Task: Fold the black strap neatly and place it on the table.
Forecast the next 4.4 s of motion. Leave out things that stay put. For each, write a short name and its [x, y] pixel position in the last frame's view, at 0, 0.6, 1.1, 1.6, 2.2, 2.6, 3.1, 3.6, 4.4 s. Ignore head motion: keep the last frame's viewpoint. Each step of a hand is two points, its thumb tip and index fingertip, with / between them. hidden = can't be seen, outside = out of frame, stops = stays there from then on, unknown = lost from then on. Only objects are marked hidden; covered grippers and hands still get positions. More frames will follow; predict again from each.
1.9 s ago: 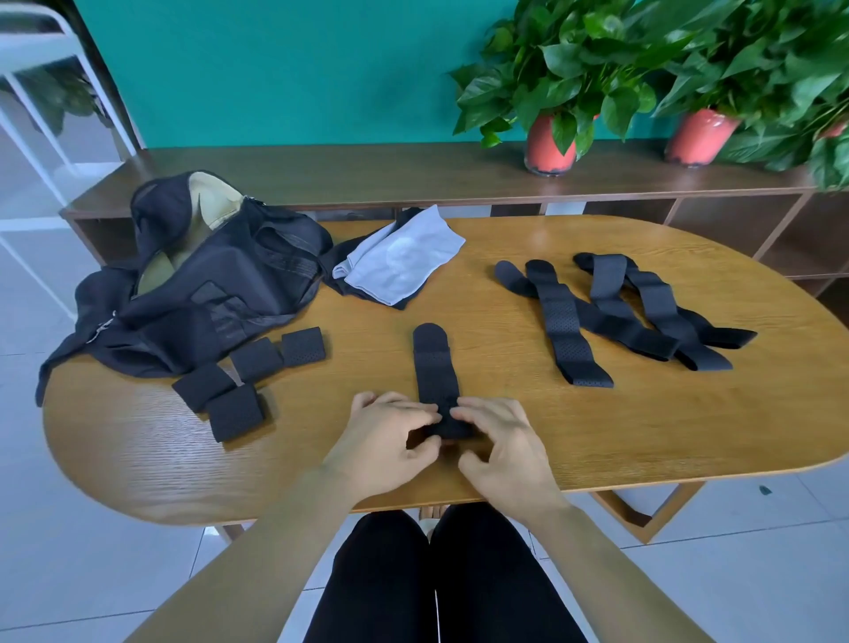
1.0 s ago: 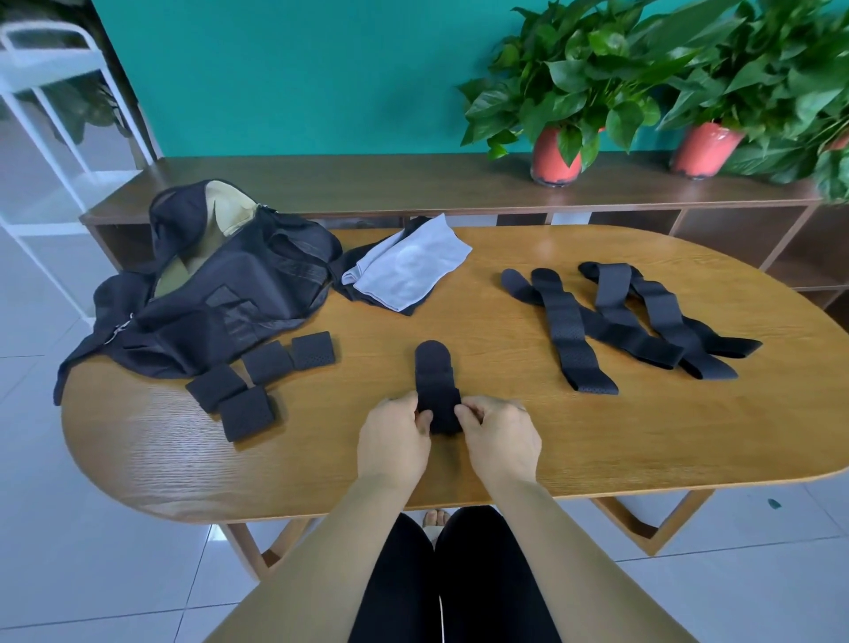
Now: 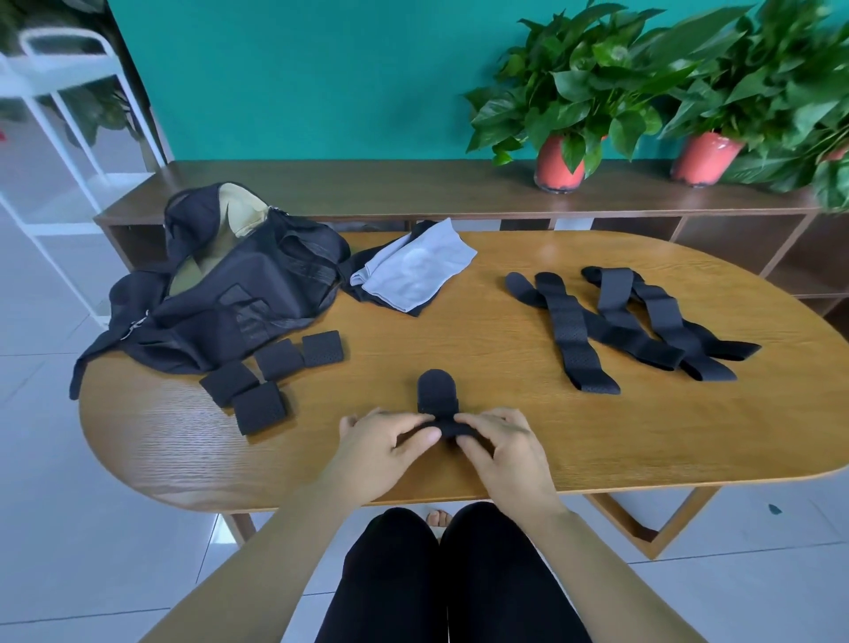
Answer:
black elastic strap: [439, 404] [435, 402] [433, 400] [405, 392] [292, 390] stops
black elastic strap: [570, 334] [570, 334] [570, 334] [570, 334] [570, 334] [570, 334] [569, 327] [556, 336] [526, 351]
black elastic strap: [604, 330] [604, 330] [604, 330] [604, 330] [604, 330] [604, 330] [604, 330] [604, 330] [591, 313]
left hand: [441, 426]/[443, 413] [421, 395]/[415, 421] [421, 391]/[408, 411] [389, 427]/[402, 409] [249, 460]/[282, 415] [278, 445]/[316, 401] [454, 400]/[494, 366] [557, 356]/[560, 338] [538, 383]/[540, 347]
right hand: [460, 435]/[454, 411] [456, 392]/[454, 406] [451, 390]/[454, 388] [418, 403]/[413, 392] [309, 394]/[299, 382] [380, 390]/[360, 374] [597, 366]/[583, 352] [593, 372]/[574, 367] [614, 363]/[591, 324]

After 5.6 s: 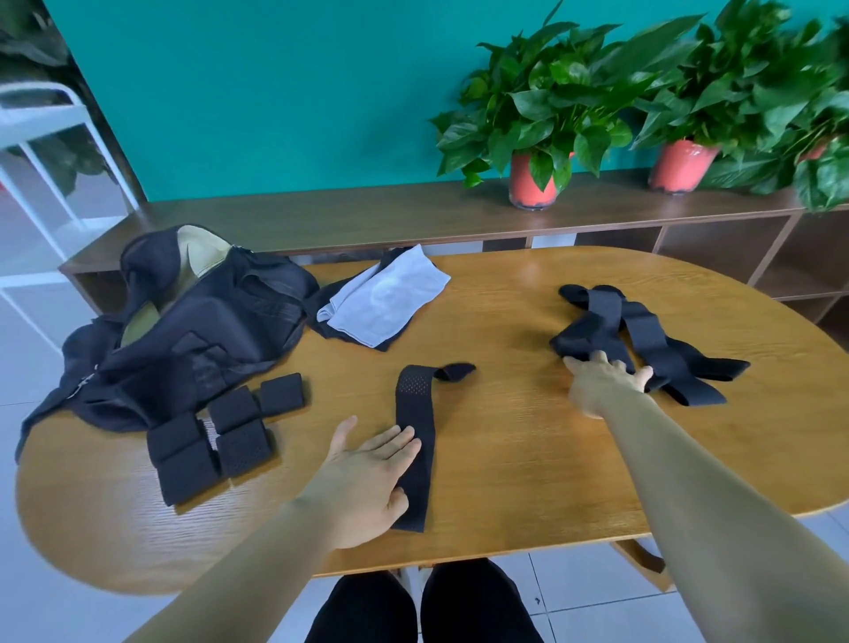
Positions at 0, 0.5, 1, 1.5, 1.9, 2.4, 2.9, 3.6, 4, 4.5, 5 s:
black elastic strap: [415, 431] [419, 424] [437, 417] [440, 415] [438, 415] [433, 426] [432, 418] [429, 423] [426, 417] stops
black elastic strap: [573, 342] [593, 328] [616, 312] [547, 320] [555, 327] [571, 354] stops
left hand: [401, 480]/[421, 425] [402, 480]/[423, 425] [426, 460]/[438, 417] [424, 458]/[442, 415] [427, 460]/[441, 415] [431, 477]/[435, 427] [427, 488]/[434, 433] [396, 521]/[429, 458] [417, 481]/[417, 480] [420, 460]/[406, 435] [420, 466]/[418, 441]

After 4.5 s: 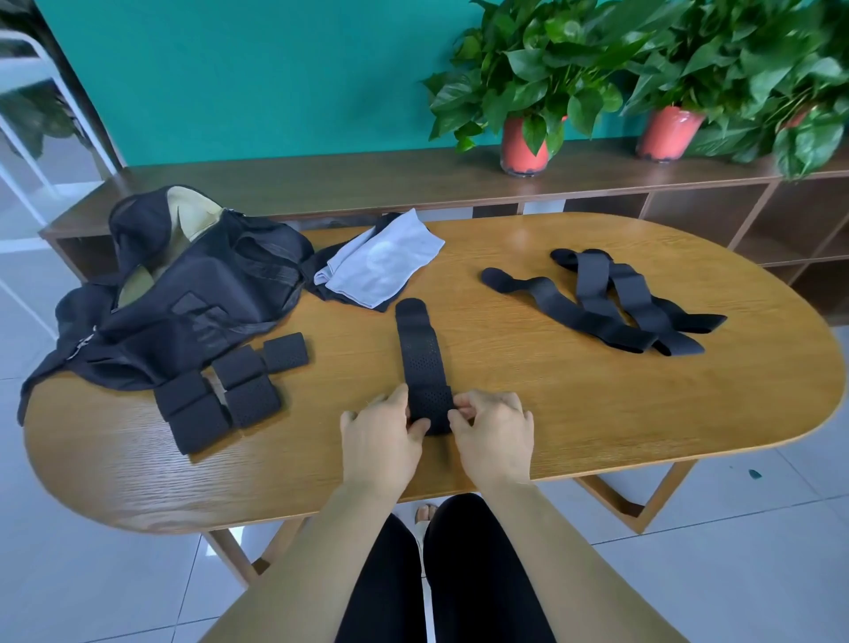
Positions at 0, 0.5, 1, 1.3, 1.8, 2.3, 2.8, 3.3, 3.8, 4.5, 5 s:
black elastic strap: [423, 367] [425, 367] [428, 389] [422, 376] [420, 372] [421, 372] [428, 389] [419, 380] [415, 376] [426, 399] [419, 398]
left hand: [424, 407]/[410, 386] [425, 413]/[421, 391] [434, 452]/[426, 431] [419, 421]/[411, 438] [406, 412]/[401, 428] [420, 425]/[423, 387] [423, 441]/[428, 415] [407, 407]/[407, 426] [414, 407]/[410, 374] [419, 439]/[423, 414] [402, 398]/[400, 421]
right hand: [458, 402]/[456, 393] [455, 403]/[453, 382] [452, 466]/[439, 432] [452, 419]/[451, 422] [446, 399]/[449, 400] [441, 423]/[439, 414] [455, 450]/[445, 424] [444, 401]/[450, 379] [434, 417]/[434, 404] [451, 454]/[440, 429] [440, 394]/[442, 402]

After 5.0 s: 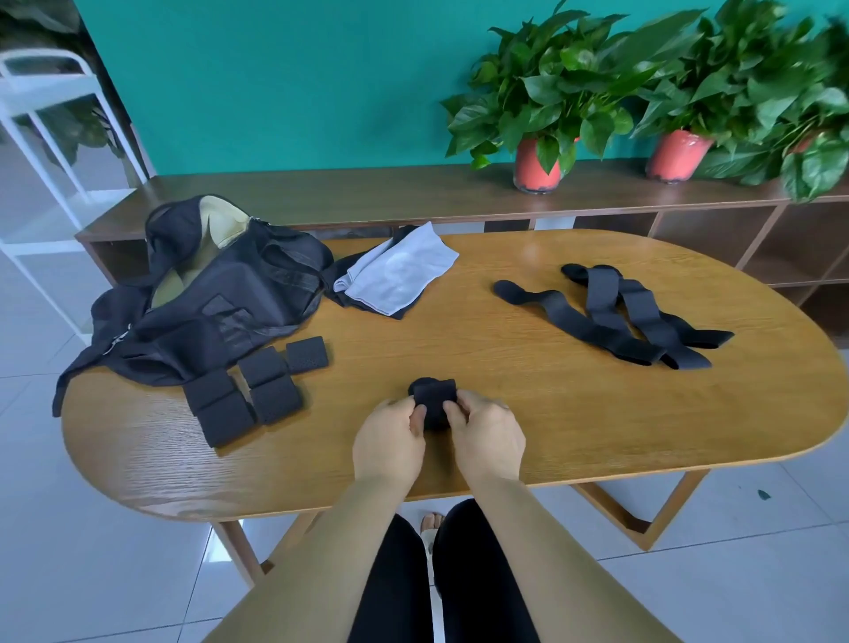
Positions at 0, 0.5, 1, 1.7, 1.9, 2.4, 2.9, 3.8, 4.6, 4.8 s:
black elastic strap: [434, 402] [426, 400] [429, 401] [325, 392] [316, 392] stops
black elastic strap: [574, 323] [574, 323] [574, 323] [574, 323] [574, 323] [574, 323] [567, 317] [540, 346] [486, 375] [483, 385]
left hand: [418, 401]/[417, 422] [411, 396]/[408, 417] [411, 394]/[411, 370] [295, 452]/[310, 412] [283, 446]/[301, 407] [348, 412]/[380, 365] [515, 376]/[543, 351] [559, 377]/[567, 356] [515, 423]/[516, 423] [496, 437]/[497, 425]
right hand: [455, 398]/[457, 406] [444, 390]/[448, 403] [448, 384]/[452, 387] [346, 384]/[347, 379] [338, 382]/[340, 380] [418, 372]/[421, 367] [623, 345]/[628, 325] [645, 333]/[642, 316] [524, 387]/[502, 382] [509, 412]/[485, 407]

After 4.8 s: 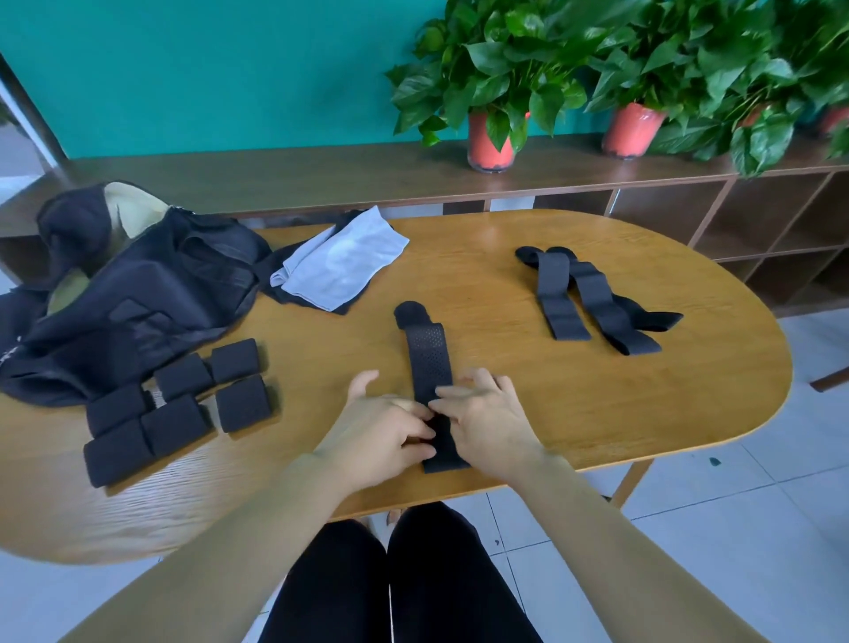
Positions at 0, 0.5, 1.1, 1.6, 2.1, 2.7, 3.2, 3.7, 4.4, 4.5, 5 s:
black elastic strap: [432, 382] [426, 375] [428, 381] [426, 380] [423, 367] [422, 365] [413, 379] [411, 375] [412, 373] [412, 373] [410, 382]
left hand: [440, 442]/[443, 427] [422, 447]/[428, 432] [405, 429]/[424, 422] [405, 456]/[427, 414] [413, 404]/[391, 426] [418, 412]/[420, 386] [418, 433]/[419, 416] [401, 408]/[397, 387] [398, 409]/[411, 385] [398, 411]/[416, 387] [399, 430]/[416, 405]
right hand: [455, 412]/[431, 407] [437, 356]/[412, 331] [446, 321]/[424, 302] [463, 460]/[435, 404] [444, 402]/[447, 383] [442, 406]/[452, 381] [444, 454]/[435, 414] [442, 409]/[439, 408] [438, 405]/[442, 390] [436, 405]/[442, 390] [444, 446]/[431, 409]

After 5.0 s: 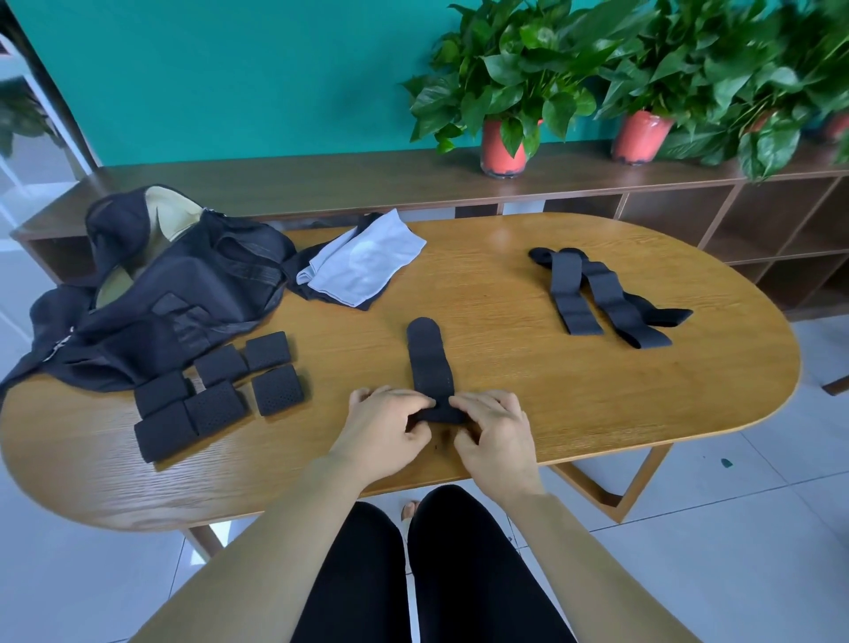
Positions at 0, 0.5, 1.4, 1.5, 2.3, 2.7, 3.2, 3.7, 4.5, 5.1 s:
black elastic strap: [431, 373] [425, 373] [425, 368] [426, 370] [416, 397] [408, 396] [407, 387] stops
left hand: [424, 414]/[438, 392] [420, 394]/[414, 362] [418, 385]/[413, 396] [417, 386]/[412, 399] [420, 438]/[425, 404] [403, 423]/[408, 401] [388, 390]/[380, 412] [392, 373]/[384, 388] [384, 373]/[382, 380] [390, 401]/[401, 377]
right hand: [466, 431]/[453, 396] [455, 397]/[452, 403] [454, 384]/[457, 375] [454, 386]/[460, 365] [447, 450]/[441, 448] [437, 432]/[421, 402] [428, 382]/[427, 385] [430, 374]/[432, 388] [444, 369]/[443, 370] [426, 394]/[414, 378]

